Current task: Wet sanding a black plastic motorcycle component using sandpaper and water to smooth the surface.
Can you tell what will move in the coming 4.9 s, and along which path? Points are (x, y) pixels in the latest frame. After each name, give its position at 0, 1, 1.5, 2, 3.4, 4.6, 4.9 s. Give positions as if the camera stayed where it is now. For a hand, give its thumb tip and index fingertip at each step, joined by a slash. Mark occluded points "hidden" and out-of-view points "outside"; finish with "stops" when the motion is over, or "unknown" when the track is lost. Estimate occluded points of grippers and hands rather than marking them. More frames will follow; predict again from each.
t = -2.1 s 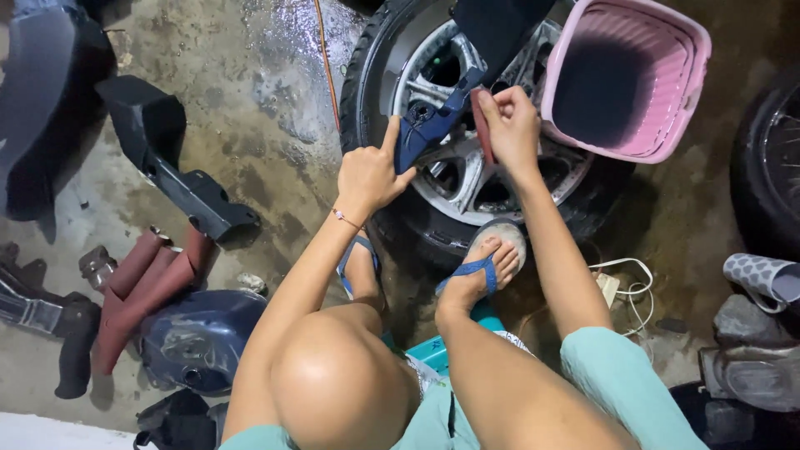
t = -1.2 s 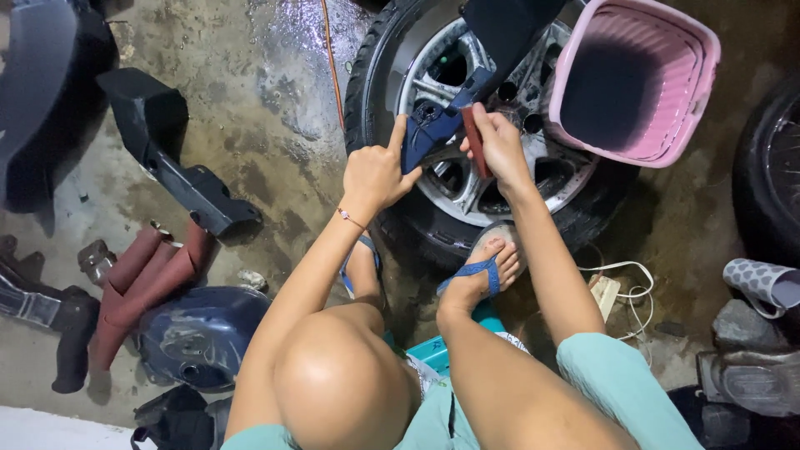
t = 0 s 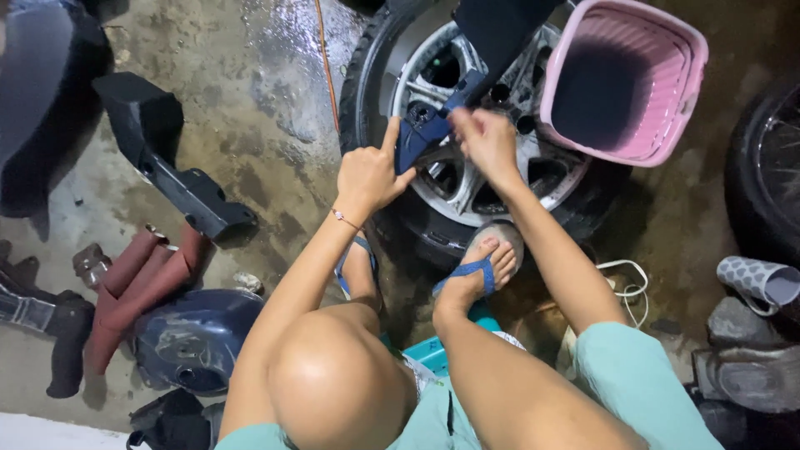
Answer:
folded reddish sandpaper piece: (456, 122) (460, 123) (461, 119) (471, 109) (458, 122) (457, 127) (462, 119)

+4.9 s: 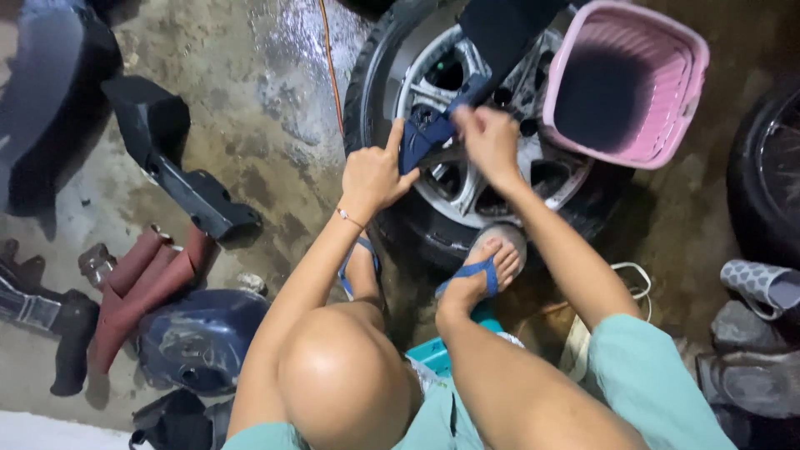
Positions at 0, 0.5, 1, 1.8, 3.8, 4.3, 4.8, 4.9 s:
black and blue plastic motorcycle part: (481, 76) (482, 77) (480, 71) (479, 68) (458, 109) (440, 114) (470, 91) (473, 87)
folded reddish sandpaper piece: (465, 120) (466, 127) (456, 130) (459, 123) hidden hidden hidden (541, 161)
left hand: (415, 173)/(397, 118) (416, 174)/(396, 119) (416, 174)/(396, 119) (416, 173)/(397, 119) (418, 178)/(394, 126) (409, 181)/(384, 129) (415, 193)/(396, 141) (412, 192)/(394, 140)

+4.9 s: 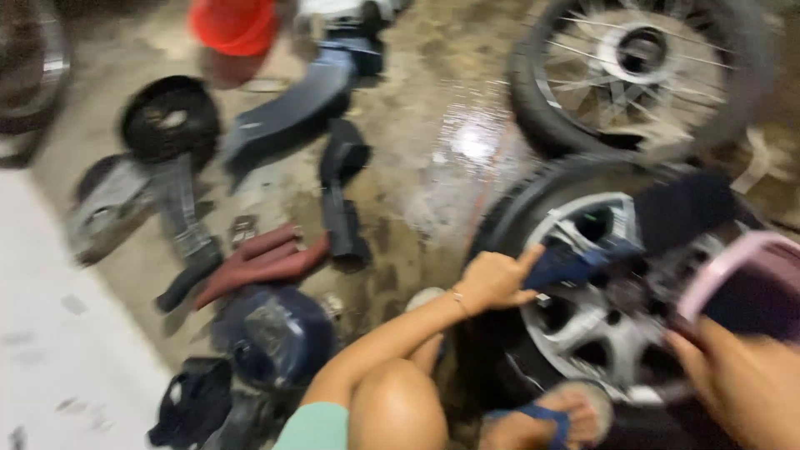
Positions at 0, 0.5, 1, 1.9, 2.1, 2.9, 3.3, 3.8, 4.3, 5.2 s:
folded reddish sandpaper piece: (679, 335) (612, 278) (591, 275) (607, 268) (594, 271) (592, 275) (607, 266) (610, 269) (589, 277) (604, 268)
right hand: (675, 349)/(698, 356) (611, 266)/(604, 291) (581, 262)/(580, 284) (603, 255)/(596, 274) (591, 257)/(587, 279) (584, 263)/(581, 285) (602, 255)/(595, 273) (604, 257)/(601, 281) (578, 264)/(576, 287) (596, 254)/(594, 278)

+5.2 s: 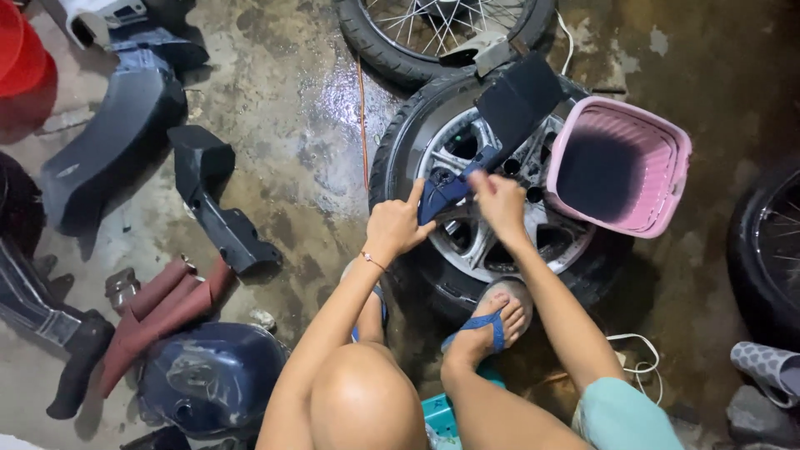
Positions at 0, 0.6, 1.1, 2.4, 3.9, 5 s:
black and blue plastic motorcycle part: (491, 148) (488, 149) (489, 147) (492, 146) (493, 149) (503, 181)
folded reddish sandpaper piece: (481, 183) (485, 179) (472, 189) (474, 189) (476, 194) (485, 230)
left hand: (433, 227)/(417, 180) (431, 226)/(416, 180) (431, 225)/(415, 181) (429, 225)/(415, 178) (430, 230)/(417, 182) (444, 269)/(424, 226)
right hand: (471, 173)/(478, 195) (474, 171)/(481, 193) (462, 181)/(473, 202) (461, 181)/(467, 201) (466, 186)/(466, 209) (472, 221)/(476, 243)

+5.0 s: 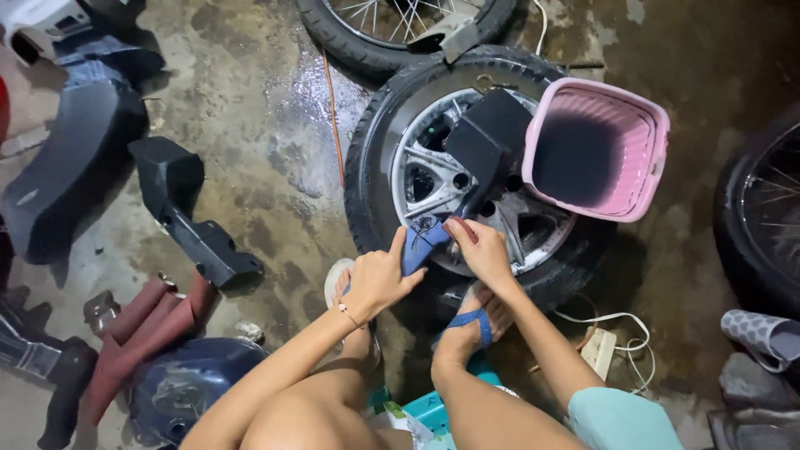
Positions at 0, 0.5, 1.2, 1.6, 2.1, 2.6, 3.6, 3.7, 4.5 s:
left hand: (421, 274)/(400, 230) (426, 268)/(416, 214) stops
right hand: (447, 223)/(453, 244) (464, 218)/(465, 234) (451, 228)/(461, 250) (447, 226)/(457, 252) (457, 218)/(466, 243) (451, 222)/(458, 244) (444, 227)/(454, 249) (444, 225)/(453, 247) (455, 219)/(461, 239)

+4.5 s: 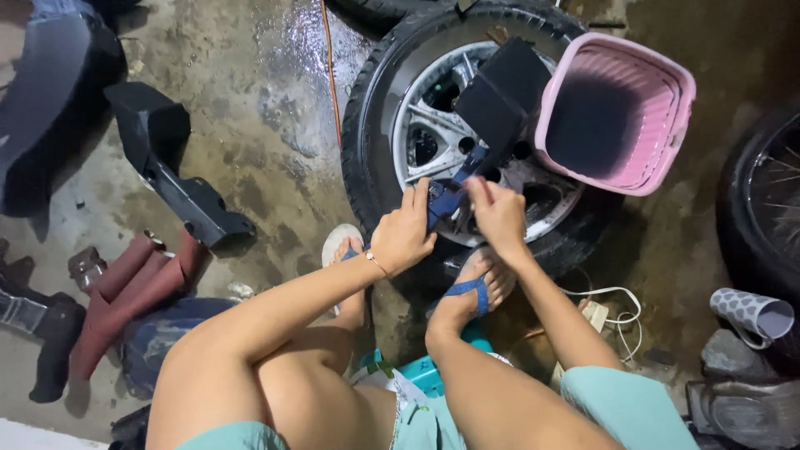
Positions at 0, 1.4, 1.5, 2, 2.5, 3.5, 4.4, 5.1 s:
folded reddish sandpaper piece: (480, 190) (479, 187) (465, 199) (536, 162) (569, 130) (488, 170) (472, 180) (473, 186)
right hand: (468, 181)/(472, 203) (466, 178)/(472, 202) (453, 191)/(463, 216) (548, 174)/(547, 172) (578, 140)/(576, 130) (496, 176)/(492, 173) (469, 180)/(476, 180) (464, 181)/(478, 191)

